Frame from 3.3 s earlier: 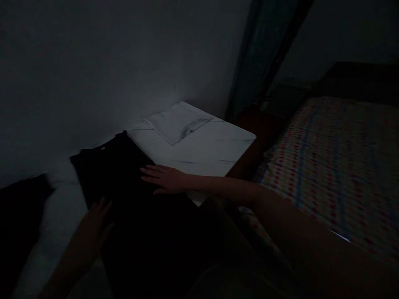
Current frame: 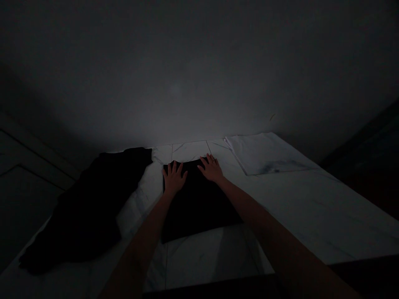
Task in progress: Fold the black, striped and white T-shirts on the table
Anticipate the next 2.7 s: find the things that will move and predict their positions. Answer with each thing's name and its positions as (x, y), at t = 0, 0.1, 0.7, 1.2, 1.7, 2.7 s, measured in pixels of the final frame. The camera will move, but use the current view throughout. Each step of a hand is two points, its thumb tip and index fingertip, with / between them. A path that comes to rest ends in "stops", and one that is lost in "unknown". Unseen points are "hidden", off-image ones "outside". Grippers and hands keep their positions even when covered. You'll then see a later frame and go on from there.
black T-shirt with white neck label: (198, 199) (198, 199) (198, 199) (198, 200) (199, 199) (261, 152)
left hand: (186, 172)/(182, 162) (186, 171)/(182, 163) (194, 206)/(193, 191) (169, 189)/(162, 179) (173, 186)/(172, 178) (241, 155)/(235, 146)
right hand: (198, 166)/(201, 157) (198, 166)/(201, 157) (198, 202)/(198, 187) (220, 184)/(220, 176) (209, 177)/(210, 174) (275, 145)/(275, 146)

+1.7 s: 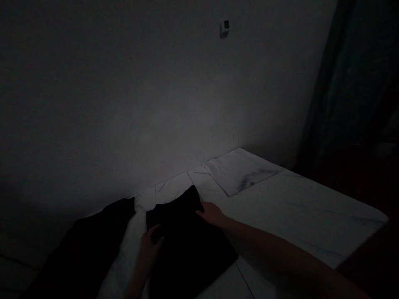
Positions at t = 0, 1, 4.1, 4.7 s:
black T-shirt with white neck label: (187, 245) (237, 169) (234, 174) (234, 174)
black short-sleeved T-shirt: (84, 253) (84, 253) (88, 282) (79, 288)
left hand: (161, 236)/(159, 226) (221, 178)/(214, 171) (109, 280)/(110, 265) (105, 280)/(109, 278)
right hand: (196, 212)/(197, 208) (246, 160)/(247, 160) unknown

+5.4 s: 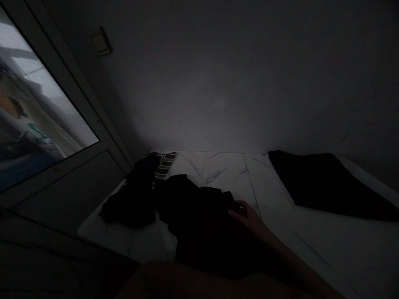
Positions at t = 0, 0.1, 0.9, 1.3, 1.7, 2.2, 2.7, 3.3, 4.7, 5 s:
black short-sleeved T-shirt: (209, 226) (209, 226) (224, 238) (225, 220) (229, 205) (234, 207) (238, 214) (219, 206) (234, 205) (234, 207)
right hand: (230, 211)/(230, 206) (235, 212)/(235, 203) (255, 193)/(257, 186) (228, 166)/(225, 153) (244, 161)/(239, 161) (243, 169)/(237, 163) (237, 171)/(233, 162) (253, 162)/(255, 169) (251, 165)/(250, 163) (249, 165)/(247, 165)

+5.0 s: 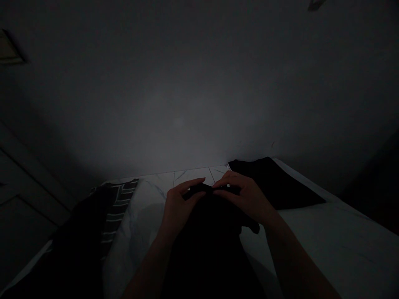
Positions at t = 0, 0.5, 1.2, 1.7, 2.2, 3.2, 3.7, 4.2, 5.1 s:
black short-sleeved T-shirt: (207, 251) (207, 254) (205, 265) (203, 259) (197, 265) (152, 112) (166, 180) outside (195, 237)
left hand: (204, 193)/(204, 182) (203, 195)/(203, 192) (200, 198)/(192, 196) (198, 194)/(196, 193) (156, 172)/(153, 174) (48, 16)/(50, 28) (48, 167)/(71, 167) outside/(7, 117) (158, 180)/(157, 181)
right hand: (214, 190)/(212, 190) (211, 192)/(209, 193) (200, 204)/(192, 196) (208, 191)/(200, 192) (225, 188)/(222, 186) (251, 38)/(241, 41) (275, 118)/(264, 125) (280, 77)/(274, 97) (215, 173)/(216, 174)

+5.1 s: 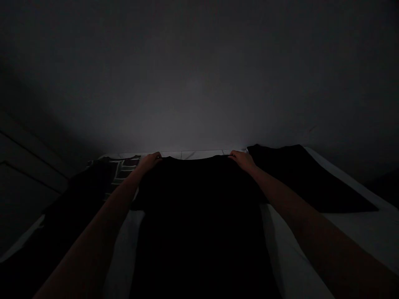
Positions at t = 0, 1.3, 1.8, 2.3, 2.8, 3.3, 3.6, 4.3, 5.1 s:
black short-sleeved T-shirt: (201, 224) (202, 240) (204, 246) (205, 243) (206, 242) (205, 240) (207, 237) (210, 250) (200, 242)
left hand: (162, 160)/(161, 160) outside/(164, 293) outside outside outside outside outside outside outside/(187, 271)
right hand: (228, 157)/(229, 158) outside outside outside outside outside outside outside (289, 271)/(276, 255)

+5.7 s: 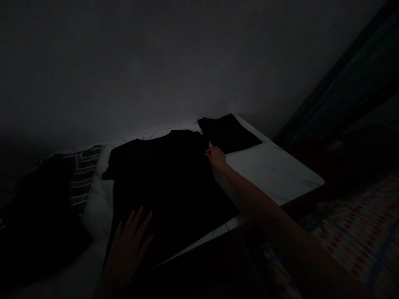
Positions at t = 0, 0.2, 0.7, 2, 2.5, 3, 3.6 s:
black short-sleeved T-shirt: (163, 189) (164, 189) (165, 185) (172, 190) (170, 186) (171, 186) (172, 179)
left hand: (148, 235)/(151, 214) (152, 223)/(157, 211) (207, 167)/(211, 166) (117, 165)/(109, 162) (118, 165)/(114, 165) (101, 172)/(96, 163) (99, 172)/(97, 161)
right hand: (206, 155)/(208, 153) (209, 171)/(213, 168) (213, 181)/(219, 187) (162, 167)/(163, 161) (132, 168)/(131, 159) (132, 169)/(131, 160) (121, 151)/(120, 150)

